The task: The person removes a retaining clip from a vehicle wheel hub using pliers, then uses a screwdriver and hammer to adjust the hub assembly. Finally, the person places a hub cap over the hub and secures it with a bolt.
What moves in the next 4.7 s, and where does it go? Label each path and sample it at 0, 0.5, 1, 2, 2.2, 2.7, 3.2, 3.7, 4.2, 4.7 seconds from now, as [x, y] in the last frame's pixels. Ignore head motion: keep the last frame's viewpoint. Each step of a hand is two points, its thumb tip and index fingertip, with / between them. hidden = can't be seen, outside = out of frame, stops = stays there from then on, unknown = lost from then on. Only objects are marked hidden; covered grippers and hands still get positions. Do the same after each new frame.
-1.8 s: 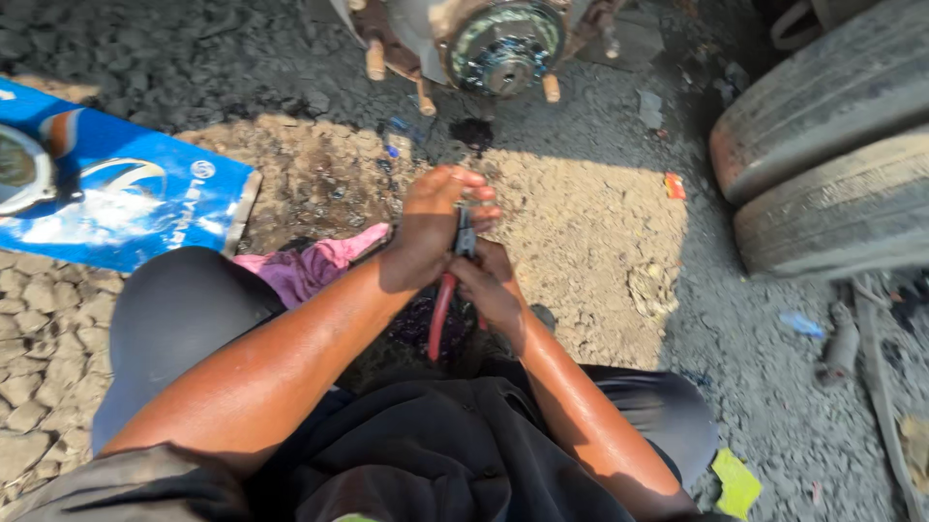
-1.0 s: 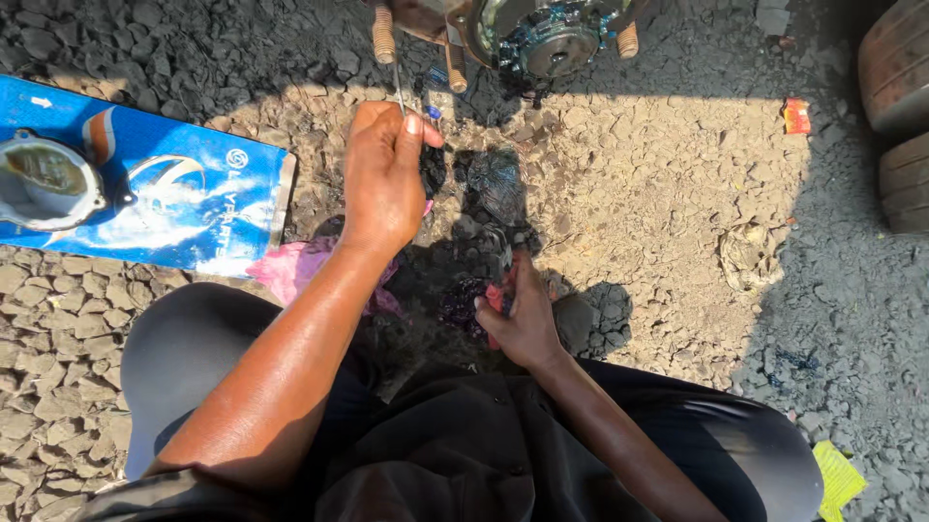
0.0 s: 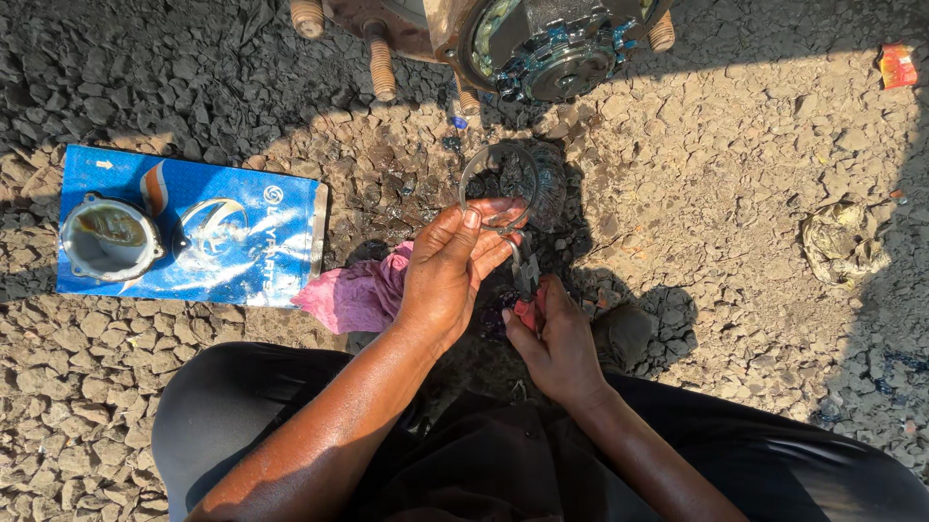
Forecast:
red-handled pliers: [528, 297] [530, 301] [531, 305] [537, 290] [538, 284] [519, 292] [512, 254] [558, 251] [543, 172] [546, 169]
metal retaining ring: [498, 186] [503, 186] [509, 190] [511, 204] [509, 201] [529, 192] [523, 173] hidden hidden hidden
left hand: [471, 214]/[500, 211] [479, 218]/[506, 215] [484, 217]/[511, 216] [489, 226]/[509, 223] [521, 243]/[520, 224] [527, 242]/[527, 210] [510, 206]/[486, 141] [464, 218]/[467, 211] [503, 279]/[486, 252] [495, 264]/[480, 242]
right hand: [505, 315]/[532, 289] [506, 319]/[534, 293] [511, 320]/[529, 293] [509, 302]/[552, 279] [504, 305]/[552, 280] [509, 322]/[482, 318] [500, 268]/[496, 279] [543, 259]/[552, 265] [540, 190]/[541, 190] [534, 179]/[540, 179]

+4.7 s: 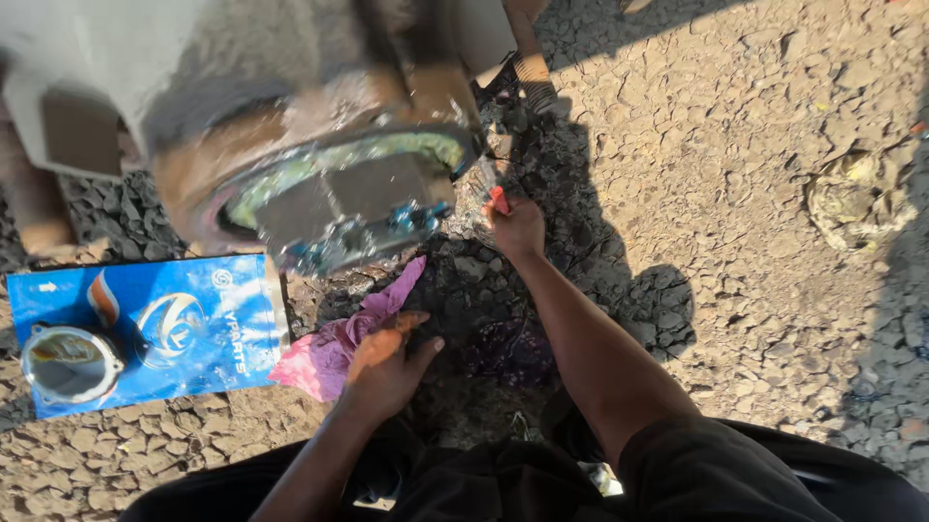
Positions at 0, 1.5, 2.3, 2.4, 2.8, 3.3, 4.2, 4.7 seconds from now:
red-handled pliers: [495, 196] [464, 456] [469, 441] [472, 438] [466, 417] [473, 376] [432, 274] [429, 247]
metal retaining ring: hidden [382, 392] [385, 384] [391, 387] [396, 370] [378, 417] [386, 215] [414, 190]
left hand: [437, 343]/[421, 315] [299, 374]/[386, 326] [319, 370]/[386, 324] [329, 371]/[389, 329] [339, 353]/[390, 320] [312, 431]/[351, 359] [341, 261]/[249, 236] [360, 237]/[187, 115]
right hand: [484, 211]/[492, 207] [461, 490]/[469, 445] [460, 470]/[476, 422] [459, 462]/[478, 417] [459, 455]/[480, 404] [462, 402]/[500, 359] [399, 302]/[451, 268] [402, 256]/[425, 253]

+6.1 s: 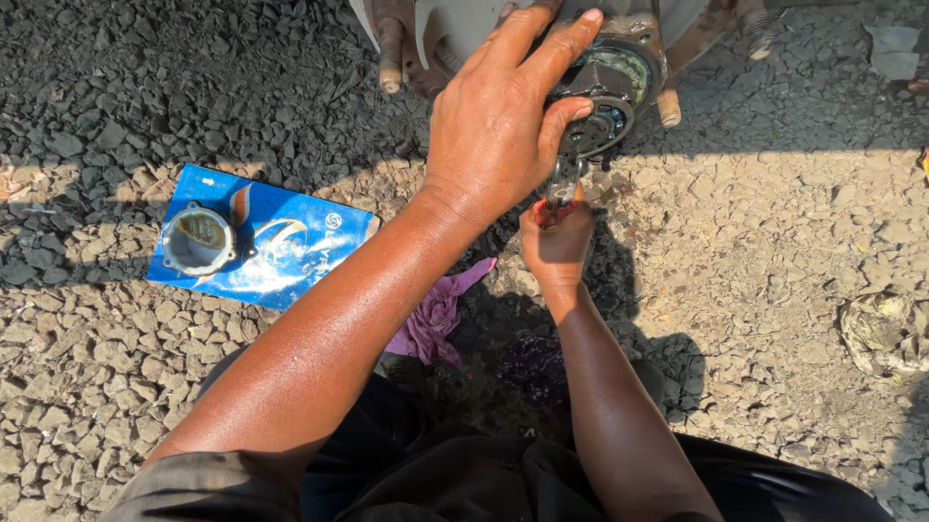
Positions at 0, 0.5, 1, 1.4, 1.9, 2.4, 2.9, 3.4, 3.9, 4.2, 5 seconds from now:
red-handled pliers: [556, 202] [560, 198] [553, 206] [564, 208] [568, 205] [560, 210] [556, 215] [565, 218] [566, 219] [559, 221] [559, 214]
metal retaining ring: [597, 126] [595, 121] [592, 135] [614, 126] [618, 122] [593, 125] [585, 124] [575, 125] [563, 130] [555, 131] [593, 120]
left hand: [588, 109]/[594, 11] [583, 109]/[579, 8] [525, 264]/[519, 198] [562, 258]/[564, 243] [550, 240]/[552, 230] [572, 244]/[555, 215] [559, 245]/[553, 230] [560, 261]/[548, 222] [565, 261]/[550, 225] [558, 265]/[549, 226] [569, 239]/[556, 233]
right hand: [529, 204]/[548, 189] [525, 210]/[533, 225] [522, 218]/[537, 204] [525, 226]/[542, 198] [512, 218]/[536, 207] [594, 121]/[600, 102] [579, 111]/[586, 105] [605, 89]/[607, 91] [596, 94]/[601, 98] [588, 96]/[596, 103] [608, 102]/[618, 104]

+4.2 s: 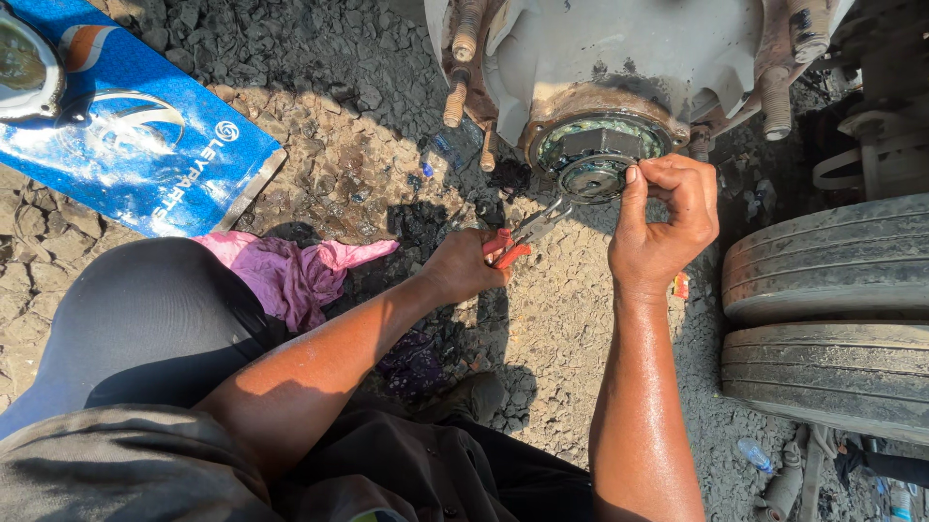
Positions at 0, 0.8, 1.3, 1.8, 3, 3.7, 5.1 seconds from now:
red-handled pliers: [515, 241] [516, 235] [516, 227] [522, 234] [541, 248] [523, 238] [520, 237]
left hand: [505, 278]/[501, 241] [519, 259]/[504, 249] [520, 252]/[498, 230] [524, 261]/[514, 245] [549, 276]/[538, 264] [519, 260]/[502, 257] [530, 264]/[513, 262]

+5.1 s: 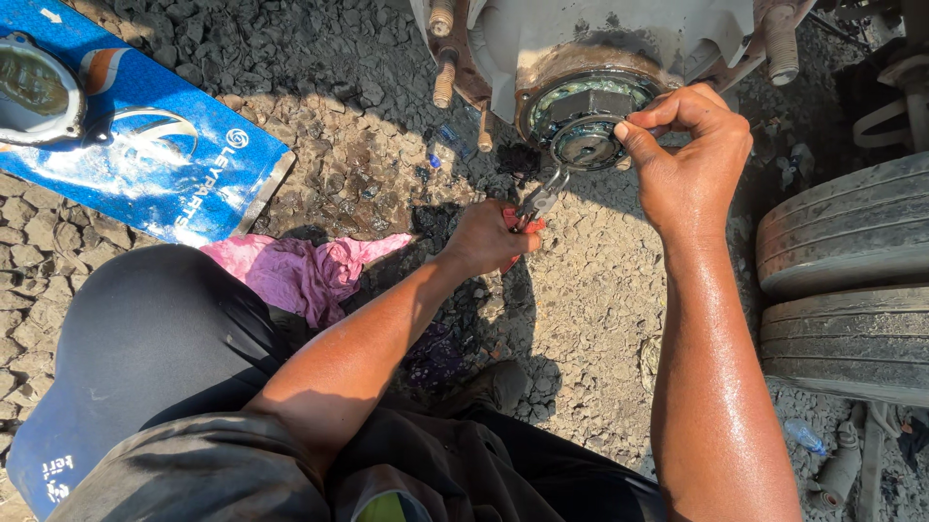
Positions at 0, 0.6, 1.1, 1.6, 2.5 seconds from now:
left hand: [535, 244]/[518, 243] [534, 243]/[518, 245] [531, 239]/[509, 242] [534, 241]/[522, 249] [414, 321]/[408, 309]

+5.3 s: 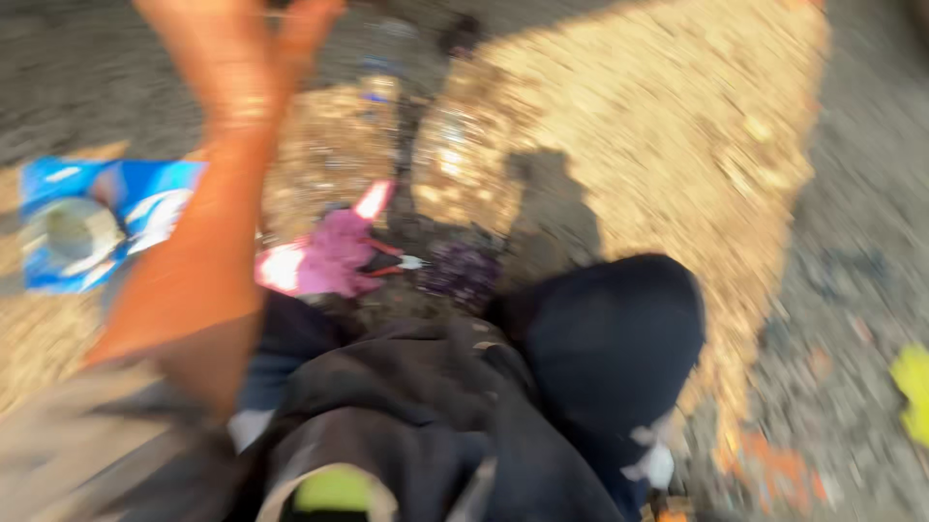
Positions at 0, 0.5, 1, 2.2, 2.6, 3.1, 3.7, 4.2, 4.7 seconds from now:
yellow and black screwdriver: hidden hidden [833, 308] [325, 101] [303, 84] [257, 69] [421, 63] [443, 3] [444, 39]

